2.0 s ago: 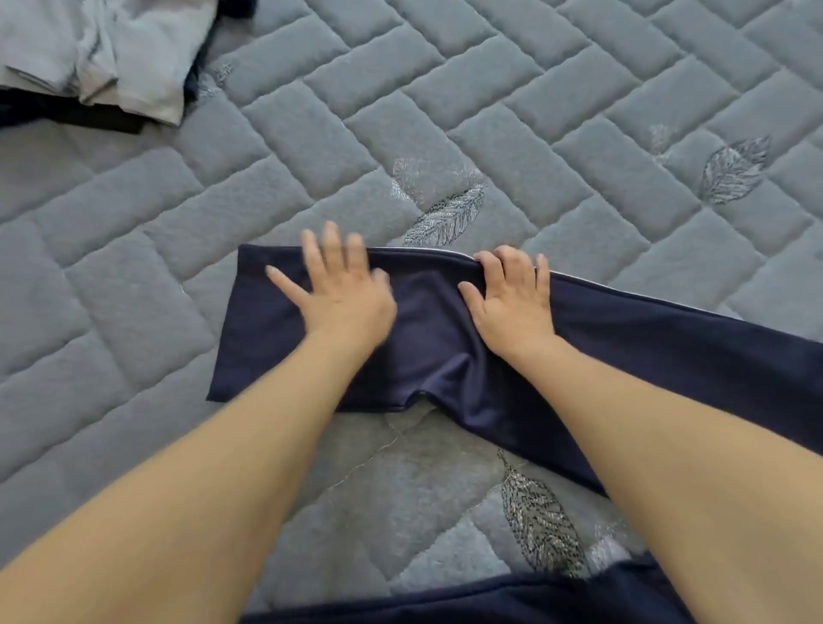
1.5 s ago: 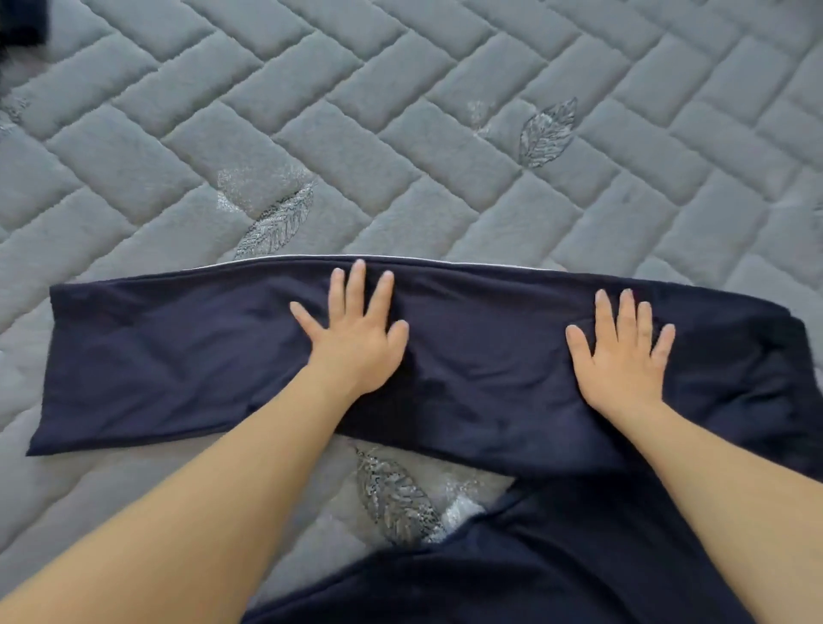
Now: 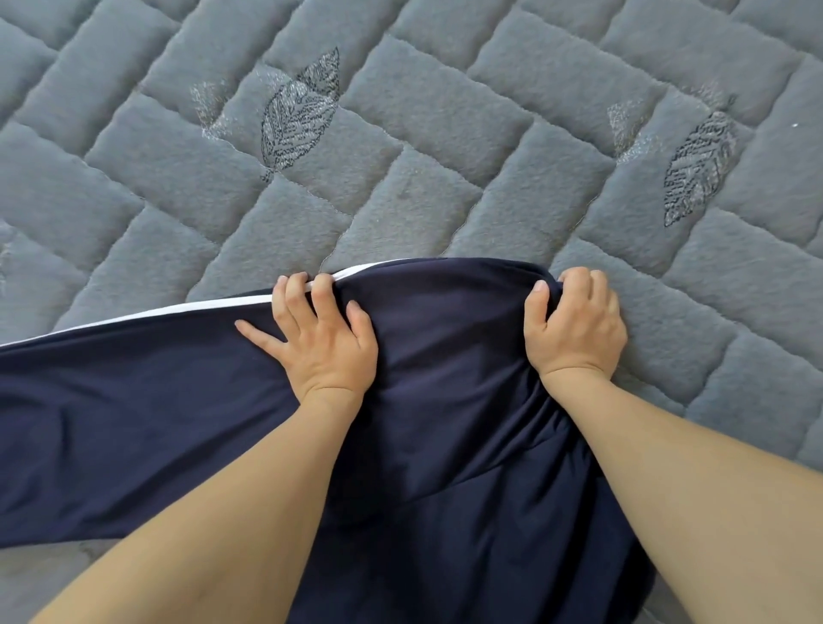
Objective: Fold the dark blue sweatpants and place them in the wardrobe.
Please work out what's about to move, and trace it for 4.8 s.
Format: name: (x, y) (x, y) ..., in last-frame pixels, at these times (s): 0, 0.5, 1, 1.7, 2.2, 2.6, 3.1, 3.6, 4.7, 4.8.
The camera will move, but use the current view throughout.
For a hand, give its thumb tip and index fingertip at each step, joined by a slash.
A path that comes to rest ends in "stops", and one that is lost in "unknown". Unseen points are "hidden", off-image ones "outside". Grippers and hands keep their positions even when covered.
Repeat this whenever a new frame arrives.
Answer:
dark blue sweatpants with white stripes: (399, 444) (387, 471) outside outside outside outside outside outside outside outside
left hand: (348, 308)/(325, 283) (338, 311)/(319, 289) outside outside outside outside outside outside outside outside
right hand: (542, 283)/(562, 292) (566, 299)/(582, 272) (691, 587)/(672, 572) (587, 619)/(630, 597) unknown

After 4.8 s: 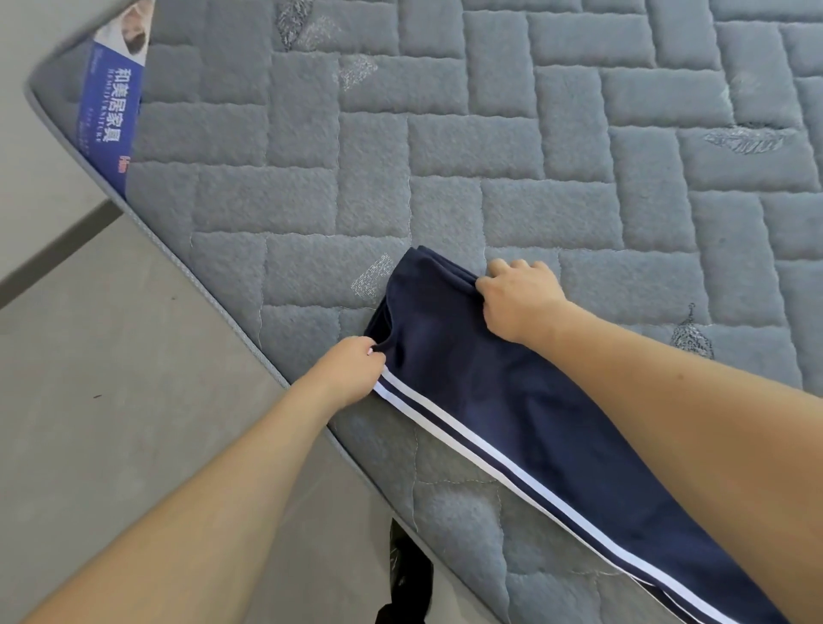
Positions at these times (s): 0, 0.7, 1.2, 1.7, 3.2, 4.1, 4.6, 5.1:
dark blue sweatpants with white stripes: (630, 502) (661, 491) (705, 515) (731, 538) (795, 514) outside outside outside
left hand: (371, 355)/(363, 361) (472, 307)/(481, 287) (503, 305)/(498, 294) (583, 341)/(571, 332) (585, 269)/(601, 277) outside outside outside
right hand: (486, 295)/(484, 293) (548, 354)/(569, 366) (621, 387)/(639, 340) (707, 443)/(723, 432) (568, 403)/(575, 396) outside outside outside

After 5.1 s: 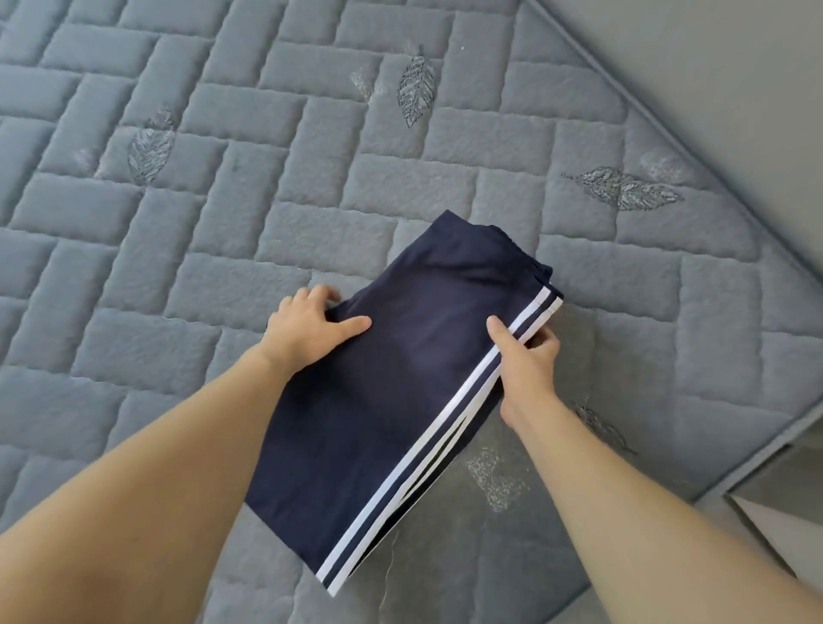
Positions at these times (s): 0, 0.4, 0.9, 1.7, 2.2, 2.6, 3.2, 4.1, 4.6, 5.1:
dark blue sweatpants with white stripes: (399, 392) (379, 392) (345, 434) (339, 449) (355, 435) (354, 441) (356, 423) (356, 427) (352, 431) (347, 444)
left hand: (367, 316)/(337, 297) (278, 361)/(279, 348) (237, 581)/(275, 507) (335, 536)/(324, 540) (376, 531)/(362, 537) (343, 505)/(346, 511) (337, 506)/(343, 506) (341, 505)/(346, 514) (342, 532)/(365, 526) (235, 527)/(264, 480)
right hand: (487, 321)/(522, 322) (341, 498)/(356, 491) (354, 574)/(362, 572) outside/(319, 617) outside/(339, 602) (327, 623)/outside (335, 622)/(342, 600) outside (344, 610)/(347, 615) outside/(338, 587)

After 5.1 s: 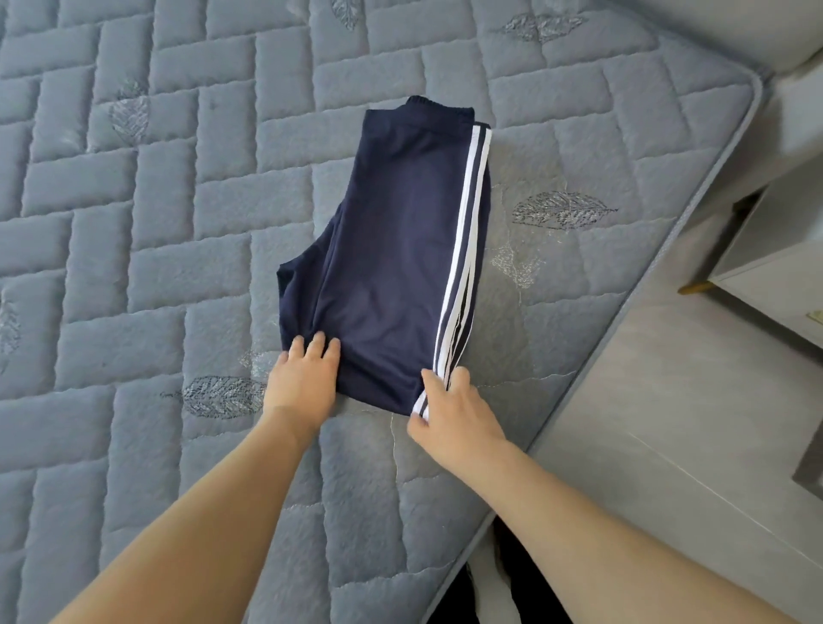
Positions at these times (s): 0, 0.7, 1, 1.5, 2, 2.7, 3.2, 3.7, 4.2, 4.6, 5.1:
dark blue sweatpants with white stripes: (392, 264) (385, 305) (397, 305) (398, 315) (436, 292) hidden hidden hidden hidden hidden hidden
left hand: (322, 368)/(332, 331) (305, 245)/(305, 249) (383, 247)/(324, 221) (388, 246)/(348, 231) (429, 225)/(415, 214) unknown
right hand: (417, 410)/(423, 374) (449, 256)/(451, 248) (455, 213)/(460, 212) (447, 220)/(459, 241) (480, 245)/(480, 230) unknown

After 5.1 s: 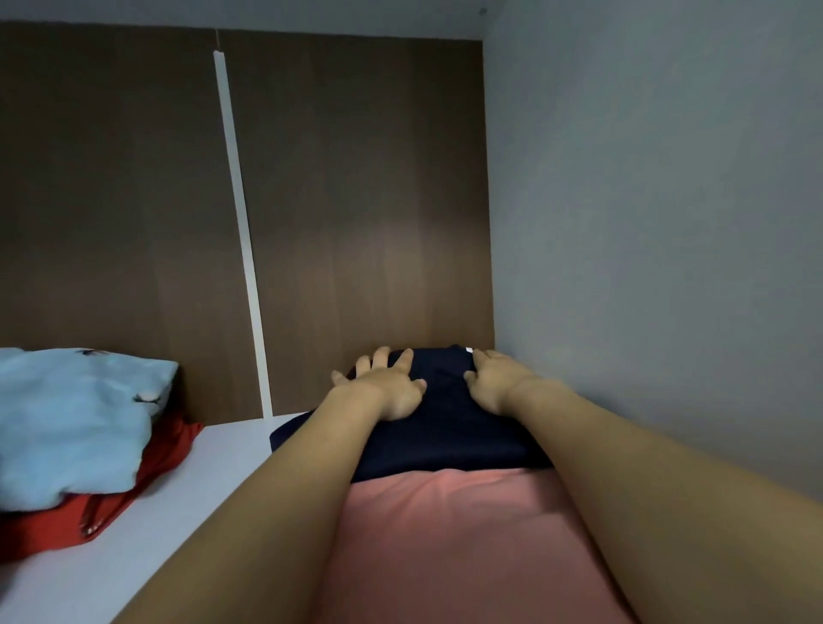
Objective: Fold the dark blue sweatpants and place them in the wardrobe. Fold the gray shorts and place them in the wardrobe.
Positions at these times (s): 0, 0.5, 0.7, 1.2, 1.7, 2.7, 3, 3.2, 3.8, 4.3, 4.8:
dark blue sweatpants with white stripes: (437, 414) (435, 413) (436, 413) (443, 411) (428, 445) hidden hidden hidden hidden hidden hidden
left hand: (420, 378)/(407, 347) (412, 369)/(388, 350) (408, 371)/(389, 352) (404, 356)/(380, 343) (363, 305)/(345, 247) unknown
right hand: (466, 369)/(475, 351) (470, 371)/(475, 351) (467, 356)/(473, 350) (478, 363)/(475, 361) (530, 321)/(545, 255) unknown

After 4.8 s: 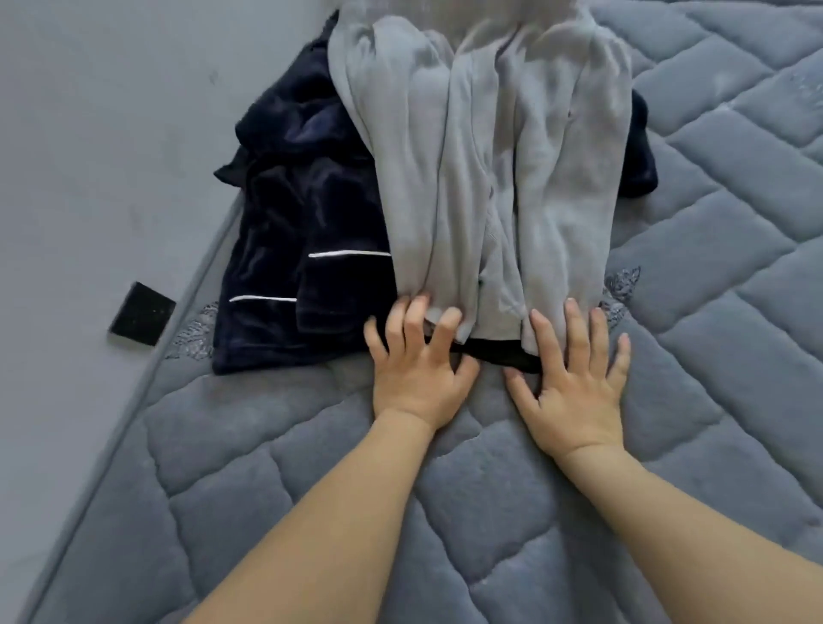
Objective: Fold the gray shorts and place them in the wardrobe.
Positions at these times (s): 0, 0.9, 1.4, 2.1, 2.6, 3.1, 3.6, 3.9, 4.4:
light gray shorts: (486, 167) (490, 208) outside outside outside outside outside outside outside
left hand: (471, 360)/(453, 318) (466, 432)/(441, 423) outside outside (626, 594)/(532, 554) (586, 578)/(506, 502) (595, 591)/(512, 503) outside outside
right hand: (513, 369)/(537, 314) (556, 406)/(559, 405) outside outside outside (716, 616)/(751, 546) (719, 622)/(749, 549) outside/(774, 576) outside

